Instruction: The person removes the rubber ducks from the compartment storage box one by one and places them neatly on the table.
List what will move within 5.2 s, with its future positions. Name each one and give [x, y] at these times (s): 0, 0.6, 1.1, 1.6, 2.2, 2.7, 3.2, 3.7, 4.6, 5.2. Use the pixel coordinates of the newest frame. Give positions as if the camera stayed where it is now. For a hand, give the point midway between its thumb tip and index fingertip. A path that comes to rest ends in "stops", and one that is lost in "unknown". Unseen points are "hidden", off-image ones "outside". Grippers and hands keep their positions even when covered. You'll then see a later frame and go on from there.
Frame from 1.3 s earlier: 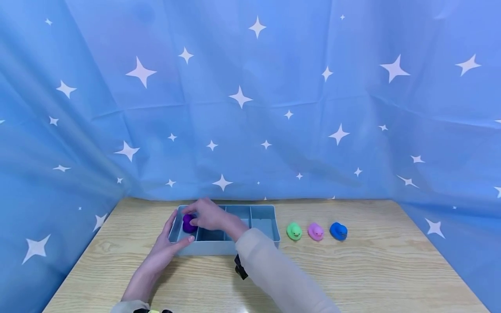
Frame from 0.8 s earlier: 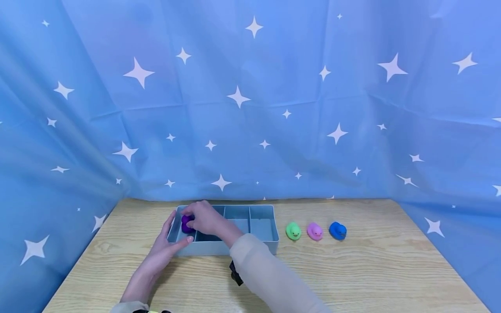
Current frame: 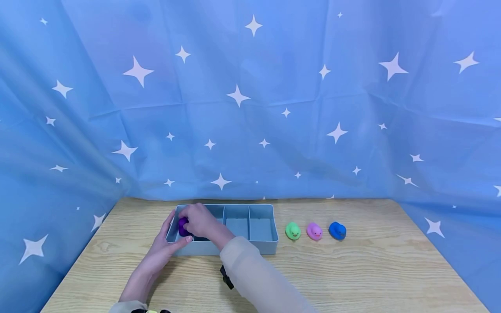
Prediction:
purple rubber duck: [184, 227] [183, 229] [183, 228] [184, 222] [205, 210] [236, 205] [273, 204] [297, 205] [361, 225] [366, 230]
right hand: [186, 223] [185, 225] [184, 225] [185, 218] [209, 208] [241, 202] [279, 202] [304, 203] [368, 223] [373, 229]

